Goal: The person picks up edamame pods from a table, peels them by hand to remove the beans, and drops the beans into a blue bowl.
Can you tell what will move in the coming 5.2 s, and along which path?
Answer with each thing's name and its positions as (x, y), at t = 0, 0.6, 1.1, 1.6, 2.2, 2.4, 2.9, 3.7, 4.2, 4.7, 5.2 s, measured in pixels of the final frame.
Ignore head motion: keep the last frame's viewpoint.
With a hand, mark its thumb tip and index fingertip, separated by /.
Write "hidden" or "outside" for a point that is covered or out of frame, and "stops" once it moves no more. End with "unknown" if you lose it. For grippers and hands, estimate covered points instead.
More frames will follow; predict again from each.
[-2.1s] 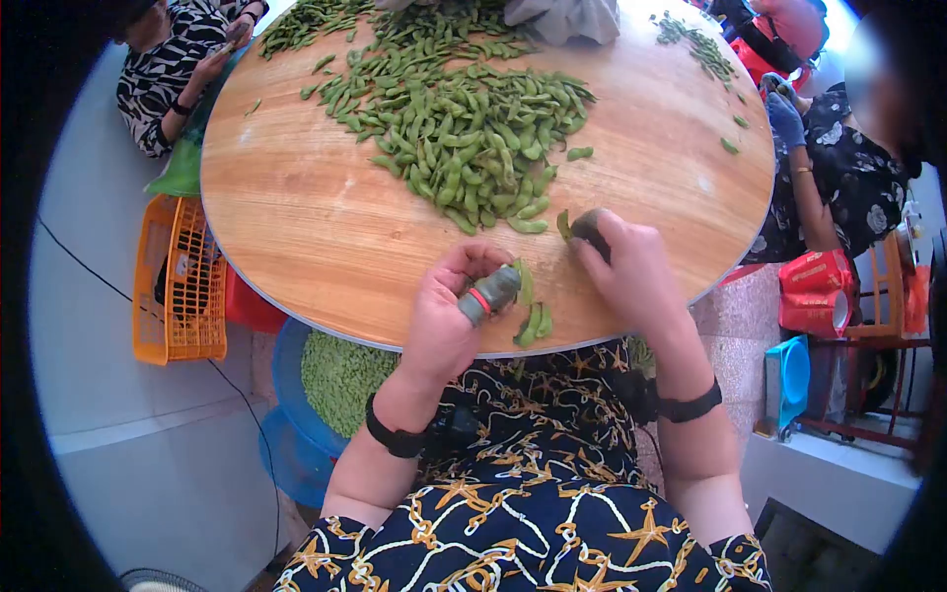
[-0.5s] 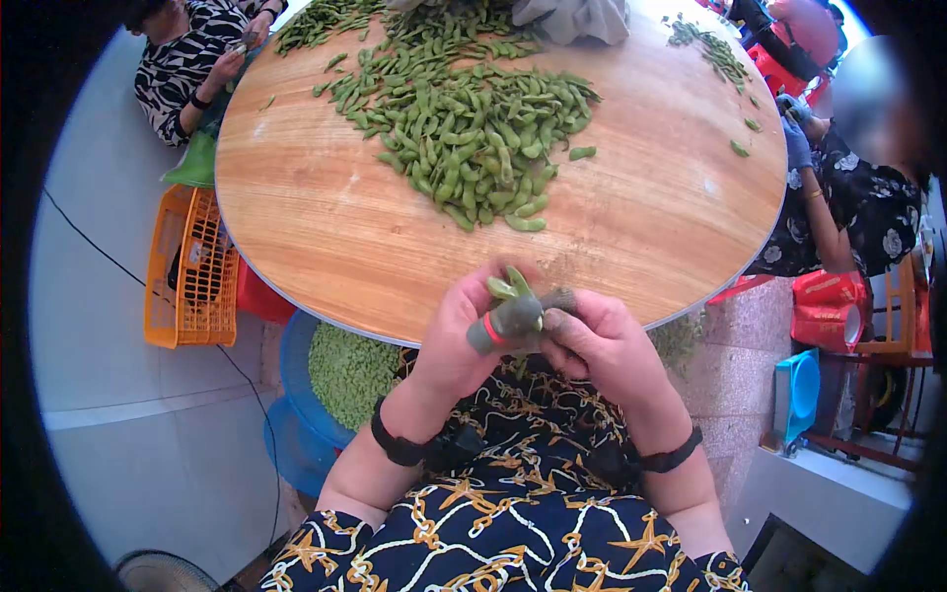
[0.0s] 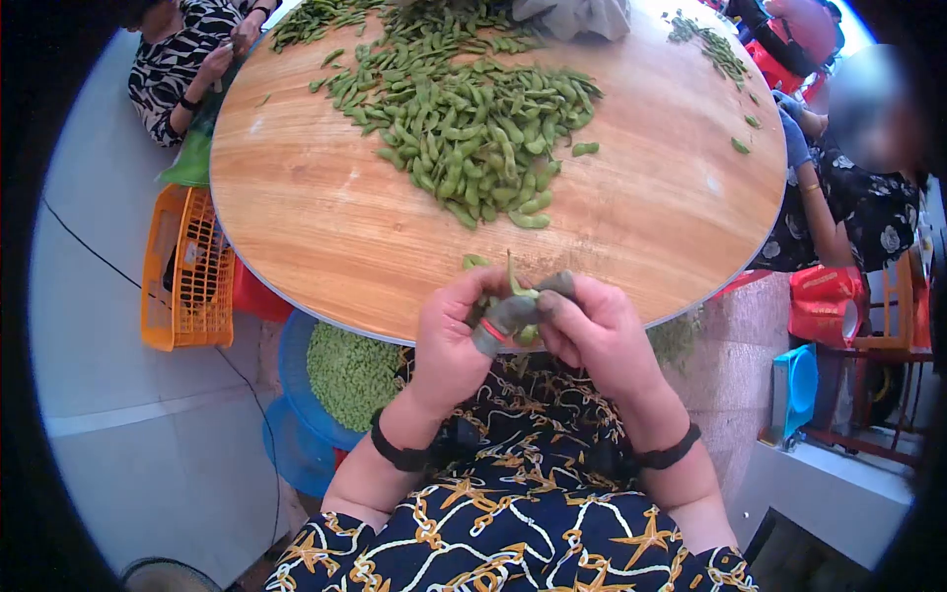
green edamame pod: (528, 221) (520, 226) (528, 285) (528, 305) (532, 274) (529, 274) (522, 275) (509, 278) hidden hidden hidden
green edamame pod: (536, 204) (536, 204) (536, 204) (536, 204) (536, 204) (536, 204) (536, 204) (536, 204) (528, 208) (526, 290) (537, 315)
left hand: (526, 311)/(518, 285) (512, 335)/(541, 315) (516, 281)/(517, 262) (515, 306)/(523, 294) (526, 283)/(528, 248) (546, 309)/(540, 261) (544, 322)/(557, 292) (488, 283)/(495, 266) (520, 299)/(533, 280) (510, 278)/(508, 263) (526, 309)/(520, 302)
right hand: (548, 299)/(542, 314) (541, 237)/(557, 239) (549, 294)/(548, 315) (553, 305)/(543, 321) (557, 291)/(557, 298) (552, 262)/(542, 260) (553, 267)/(548, 259) (528, 265)/(529, 247) (541, 216)/(555, 198) (547, 292)/(544, 319) (546, 308)/(539, 325)

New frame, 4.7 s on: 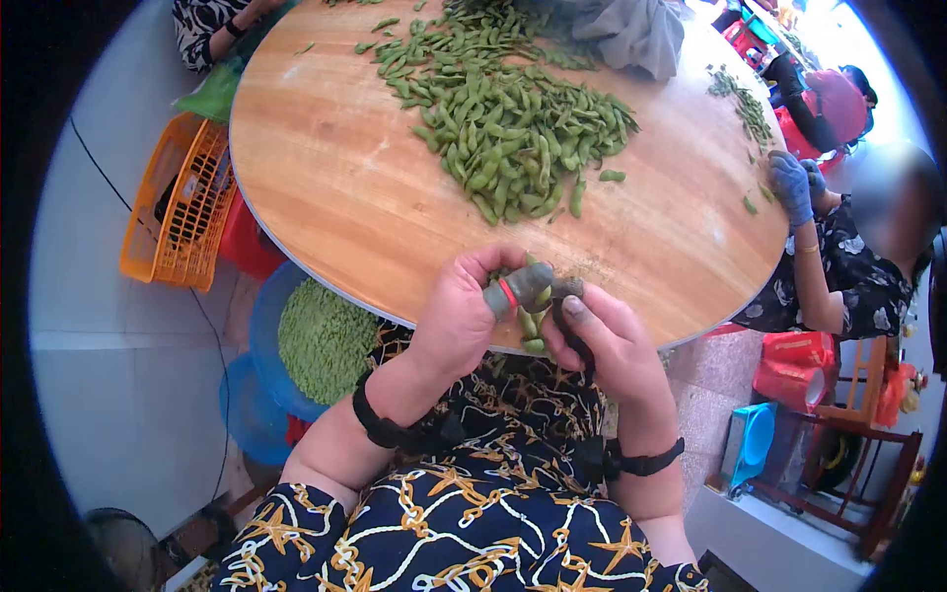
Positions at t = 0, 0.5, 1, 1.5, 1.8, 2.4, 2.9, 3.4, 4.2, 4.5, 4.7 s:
green edamame pod: (542, 296) (548, 321) (508, 277) (526, 282) hidden hidden hidden hidden hidden hidden hidden
green edamame pod: hidden hidden hidden hidden (577, 238) (581, 293) (582, 294) (578, 313) (577, 273) (588, 284) (594, 289)
left hand: (533, 282)/(533, 267) (545, 314)/(538, 306) (499, 261)/(505, 238) (508, 269)/(524, 251) (548, 325)/(559, 310) (568, 272)/(584, 263) (579, 271)/(592, 267) (572, 289)/(583, 288) (600, 299)/(600, 267) (595, 309)/(607, 254) (587, 327)/(609, 275)
right hand: (564, 303)/(554, 327) (558, 317)/(548, 332) (562, 238)/(572, 242) (572, 229)/(577, 212) (591, 247)/(600, 239) (582, 302)/(584, 297) (599, 306)/(581, 310) (592, 311)/(577, 320) (607, 283)/(608, 284) (589, 298)/(601, 278) (590, 312)/(606, 301)

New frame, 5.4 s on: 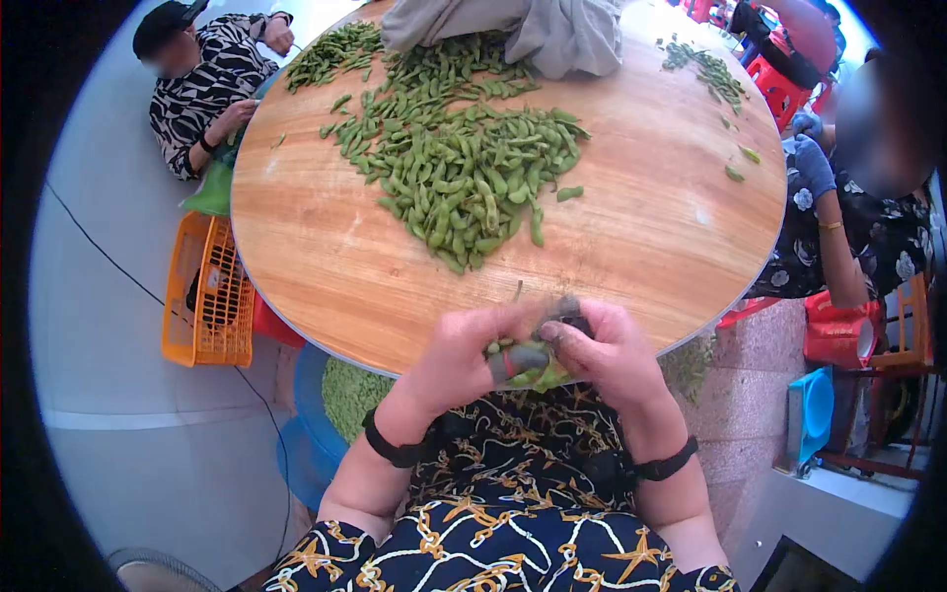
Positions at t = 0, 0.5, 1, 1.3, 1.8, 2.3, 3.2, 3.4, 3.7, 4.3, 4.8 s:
green edamame pod: (525, 325) (501, 331) hidden hidden hidden hidden hidden hidden hidden hidden hidden
green edamame pod: (537, 225) (537, 225) (537, 225) (537, 223) (500, 331) (500, 328) (496, 318) hidden hidden hidden hidden
short green edamame pod: (570, 192) (570, 192) (570, 192) (570, 192) (570, 192) (570, 192) (570, 192) (570, 192) (555, 227) (556, 283) (554, 282)
left hand: (532, 352)/(542, 299) (497, 321)/(505, 300) (284, 359)/(279, 345) (306, 391)/(300, 373) (497, 348)/(510, 321) (499, 347)/(504, 330) (494, 334)/(478, 286) (466, 324)/(459, 309) (463, 321)/(470, 311) (495, 326)/(503, 314) (473, 310)/(477, 292)
right hand: (548, 332)/(545, 338) (524, 301)/(522, 309) (523, 309)/(548, 300) (538, 239)/(561, 235) (521, 349)/(517, 360) (532, 342)/(522, 364) (503, 318)/(510, 308) (542, 259)/(553, 237) (569, 232)/(583, 219) (565, 296)/(580, 283) (566, 384)/(566, 370)

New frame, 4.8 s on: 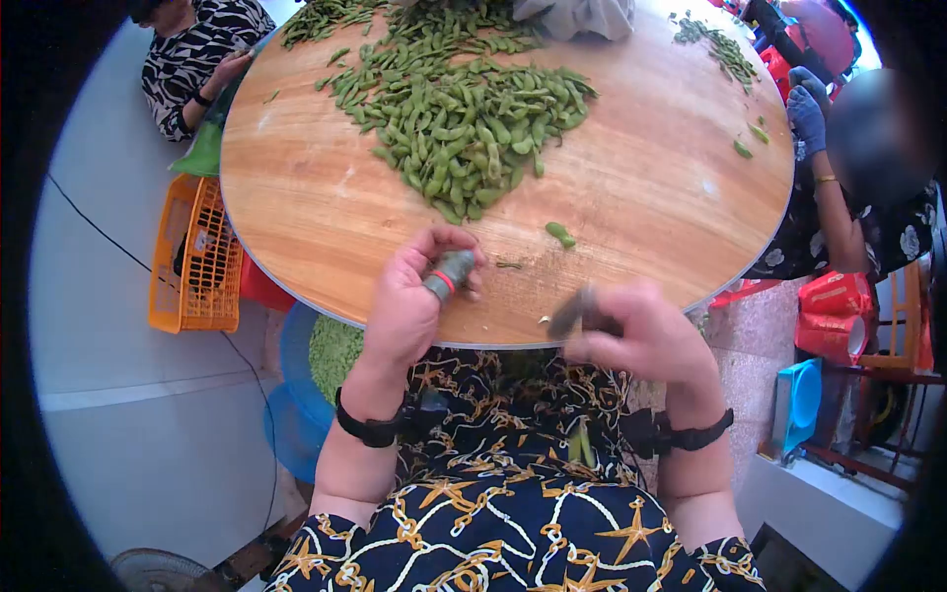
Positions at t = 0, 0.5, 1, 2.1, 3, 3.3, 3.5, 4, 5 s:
short green edamame pod: (559, 234) (549, 256) (537, 282) hidden (543, 265) (531, 265) (526, 267) (522, 244) (527, 311)
left hand: (471, 259)/(476, 241) (543, 288)/(546, 261) (519, 266)/(530, 265) (550, 283)/(535, 261) (528, 273)/(531, 235) (516, 274)/(521, 248) (496, 249)/(510, 243) (482, 259)/(487, 240) (478, 257)/(480, 238)
right hand: (570, 342)/(570, 327) (559, 269)/(559, 282) (564, 287)/(552, 317) (559, 293)/(560, 290) (557, 258)/(554, 265) (542, 263)/(546, 279) (538, 254)/(538, 273) (528, 234)/(528, 251) (531, 264)/(538, 244)

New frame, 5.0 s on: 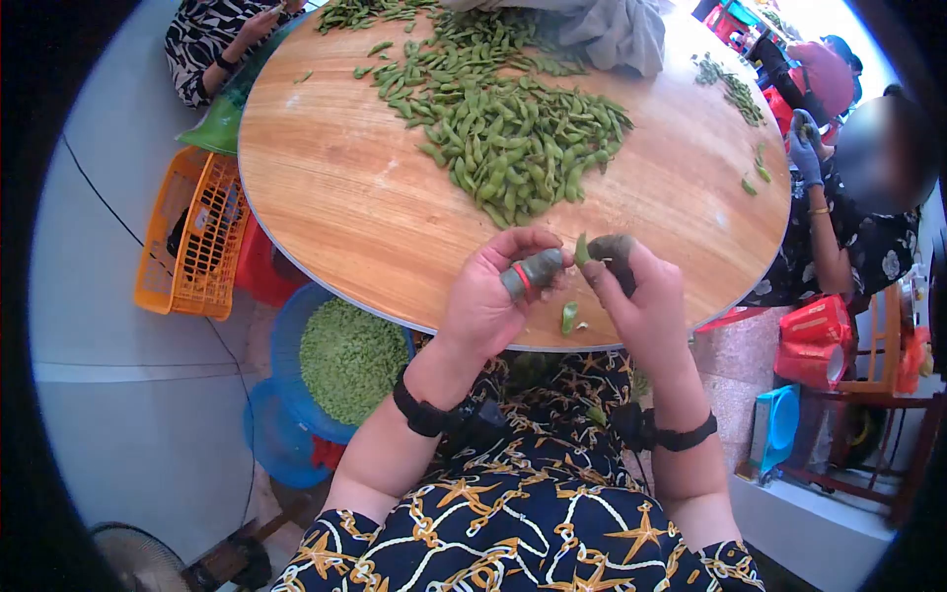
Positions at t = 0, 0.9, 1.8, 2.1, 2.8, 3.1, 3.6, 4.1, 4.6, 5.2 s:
green edamame pod: (582, 249) (588, 278) stops
green edamame pod: hidden (610, 265) (575, 289) (575, 300) (561, 281) hidden hidden hidden hidden hidden
green edamame pod: hidden hidden (601, 205) (601, 205) (592, 222) (597, 239) (594, 307) (588, 293) (580, 270) (546, 249)
left hand: (546, 259)/(549, 242) (520, 259)/(536, 237) (558, 278)/(551, 274) (566, 285)/(567, 279) (554, 274)/(562, 269) (572, 308)/(581, 291) (557, 286)/(565, 265) (567, 281)/(569, 276) (582, 288)/(571, 267) (523, 255)/(531, 241)
right hand: (591, 270)/(597, 254) (610, 280)/(626, 271) (591, 297)/(582, 317) (593, 299)/(584, 311) (610, 221)/(610, 204) (617, 246)/(625, 242) (586, 310)/(578, 319) (592, 301)/(581, 322) (589, 290)/(581, 298) (597, 225)/(600, 215)

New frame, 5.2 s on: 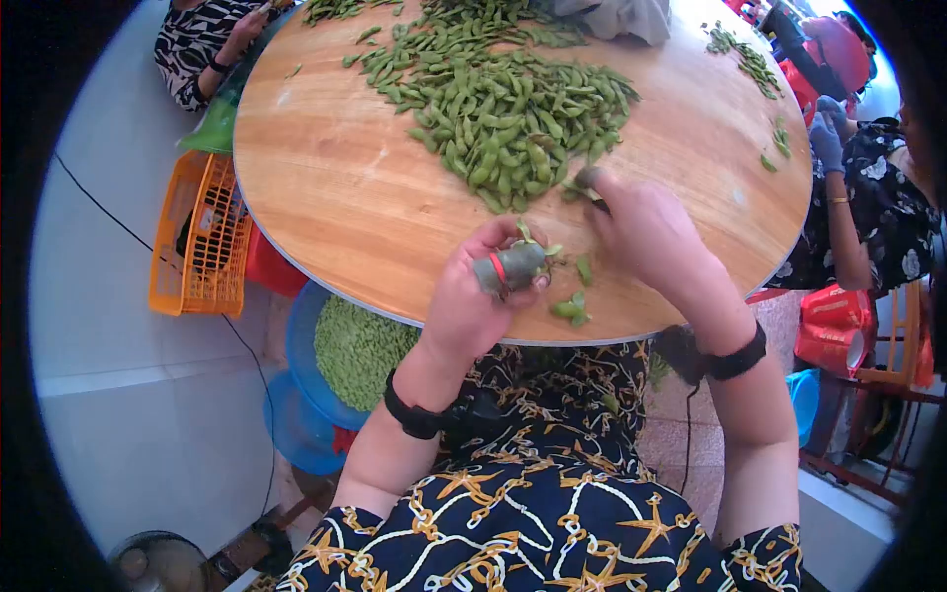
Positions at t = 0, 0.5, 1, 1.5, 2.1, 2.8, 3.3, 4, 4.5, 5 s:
green edamame pod: hidden (585, 197) (585, 197) (585, 197) (584, 280) (571, 292) (563, 252) (571, 244) (581, 242) hidden
left hand: (514, 246)/(523, 229) (555, 276)/(566, 261) (573, 295)/(585, 281) (542, 267)/(562, 252) (567, 260)/(573, 251) (566, 267)/(570, 266) (565, 272)/(563, 241) (555, 262)/(546, 214) (553, 283)/(572, 253) (515, 252)/(523, 225)
right hand: (600, 208)/(604, 195) (567, 269)/(570, 252) (580, 266)/(590, 258) (598, 221)/(618, 222) (603, 277)/(591, 307) (582, 297)/(583, 319) (584, 274)/(584, 286) (585, 257)/(581, 274) (594, 236)/(588, 263) (577, 215)/(580, 201)

